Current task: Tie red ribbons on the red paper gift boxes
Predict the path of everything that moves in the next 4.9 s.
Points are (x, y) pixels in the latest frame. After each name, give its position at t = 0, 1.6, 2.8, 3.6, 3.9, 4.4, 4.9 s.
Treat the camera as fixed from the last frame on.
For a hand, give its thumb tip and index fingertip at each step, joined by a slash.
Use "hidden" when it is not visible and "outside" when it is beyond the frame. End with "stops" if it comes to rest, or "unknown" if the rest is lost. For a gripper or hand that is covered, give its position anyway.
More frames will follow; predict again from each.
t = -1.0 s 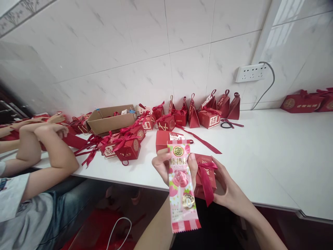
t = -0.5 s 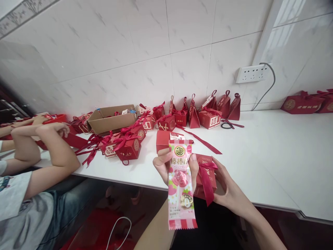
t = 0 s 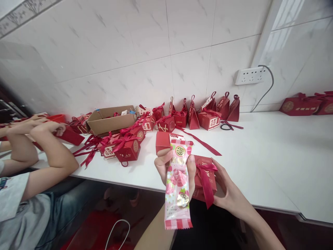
pink lollipop packet: (178, 185) outside outside stops
red gift box with gold lettering and bow: (205, 180) (200, 168) (202, 165) (209, 170) (210, 171) (216, 172) (227, 170)
left hand: (190, 155)/(176, 154) (191, 168)/(179, 149) (189, 152)/(185, 159) (199, 157)/(197, 159) (195, 154)/(188, 165) (203, 156)/(192, 166) (210, 159)/(198, 167)
right hand: (204, 192)/(210, 158) outside (215, 152)/(220, 166) (222, 158)/(230, 173) (223, 159)/(231, 174) (226, 155)/(232, 168) (205, 187)/(197, 176)

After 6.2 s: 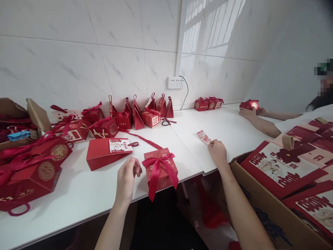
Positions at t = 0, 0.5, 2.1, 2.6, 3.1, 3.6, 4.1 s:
pink lollipop packet: (204, 138) (173, 168) (84, 227) outside outside outside outside
red gift box with gold lettering and bow: (160, 170) (160, 170) (160, 170) (161, 170) (161, 171) (162, 173) (167, 173)
left hand: (135, 157)/(138, 170) (147, 169)/(144, 154) (83, 197)/(89, 199) unknown
right hand: (209, 143)/(211, 144) (193, 162)/(192, 153) (192, 175)/(174, 174) (169, 172)/(172, 152) (178, 153)/(176, 156) (175, 155)/(178, 165) (179, 159)/(178, 166)

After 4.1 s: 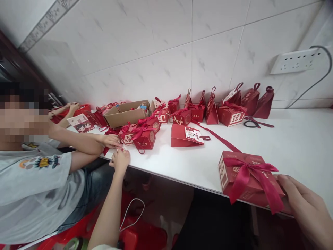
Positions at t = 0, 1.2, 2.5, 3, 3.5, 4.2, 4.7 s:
red gift box with gold lettering and bow: (247, 180) (236, 175) (258, 128) (259, 127) (263, 126) stops
red triangular gift box with white tag: (186, 136) (186, 136) (178, 128) (205, 129) (216, 119) stops
red gift box with cord handle: (144, 138) (144, 138) (144, 138) (144, 138) (144, 138) (144, 139) (225, 169)
red satin ribbon: (141, 128) (141, 128) (141, 128) (141, 128) (141, 128) (140, 130) (227, 160)
left hand: (126, 150)/(122, 149) (210, 156)/(207, 167) (175, 132)/(180, 130) (196, 138)/(193, 141) (200, 133)/(197, 135) (151, 138)/(131, 133) (218, 180)/(203, 143)
right hand: (277, 174)/(268, 181) (266, 179)/(254, 167) (253, 135)/(257, 128) (247, 135)/(244, 136) (231, 145)/(230, 150) (230, 147)/(230, 150) (280, 159)/(262, 161)

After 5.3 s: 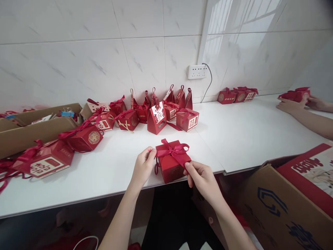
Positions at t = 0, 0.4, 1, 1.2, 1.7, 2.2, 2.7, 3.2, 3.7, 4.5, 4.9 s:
red gift box with cord handle: (173, 162) (173, 167) (171, 167) (167, 164) (166, 159) (166, 161) (165, 161) (165, 165) (167, 166) stops
red satin ribbon: (172, 151) (174, 154) (168, 138) (164, 119) (168, 147) (167, 147) stops
left hand: (154, 149)/(153, 159) (132, 148)/(132, 154) (136, 82)/(141, 92) (148, 75)/(156, 84) (155, 138)/(158, 139) (161, 151)/(160, 152) (161, 149)/(161, 149) (162, 153)/(160, 154) (165, 154)/(163, 154) stops
right hand: (185, 162)/(184, 177) (216, 149)/(226, 162) (172, 79)/(172, 95) (162, 73)/(164, 92) (172, 134)/(175, 139) (173, 147)/(168, 151) (168, 148)/(169, 152) (169, 150)/(170, 153) stops

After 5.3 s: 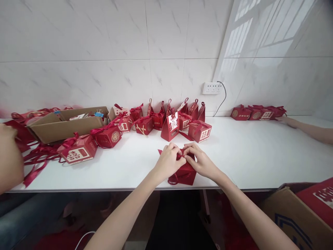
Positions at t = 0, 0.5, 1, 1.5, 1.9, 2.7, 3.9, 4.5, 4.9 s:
red gift box with cord handle: (183, 170) (183, 172) (185, 174) (185, 176) (186, 180) (185, 178) (185, 180) (183, 173) (184, 171)
red satin ribbon: (182, 153) (181, 155) (185, 160) (184, 164) (185, 170) (184, 163) (183, 162) (178, 153) (166, 144)
left hand: (182, 158)/(182, 159) (179, 159)/(178, 159) (181, 164)/(181, 164) (184, 168)/(182, 167) (189, 172)/(182, 171) (183, 161)/(179, 164) (181, 162)/(178, 165) (172, 145)/(171, 151) (153, 126)/(151, 134)
right hand: (185, 155)/(184, 158) (184, 158)/(183, 160) (189, 162)/(187, 163) (188, 163)/(187, 165) (187, 166)/(187, 170) (188, 164)/(187, 166) (189, 167)/(186, 166) (182, 163)/(185, 163) (183, 165)/(187, 164)

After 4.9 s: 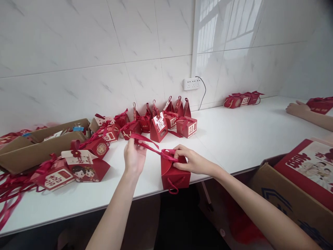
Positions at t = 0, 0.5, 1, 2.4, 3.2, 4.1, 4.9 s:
red satin ribbon: (153, 148) (156, 151) (159, 146) (167, 128) (162, 132) (169, 147) (176, 158)
left hand: (137, 133)/(137, 141) (131, 123)/(132, 127) (145, 110)/(148, 112) (170, 125)/(165, 134) (164, 127)/(167, 133) (145, 146)/(149, 143) (148, 163)/(146, 172)
right hand: (174, 165)/(178, 164) (179, 138)/(177, 146) (176, 117)/(174, 126) (152, 112)/(157, 116) (168, 136)/(170, 131) (196, 135)/(195, 133) (206, 152)/(207, 149)

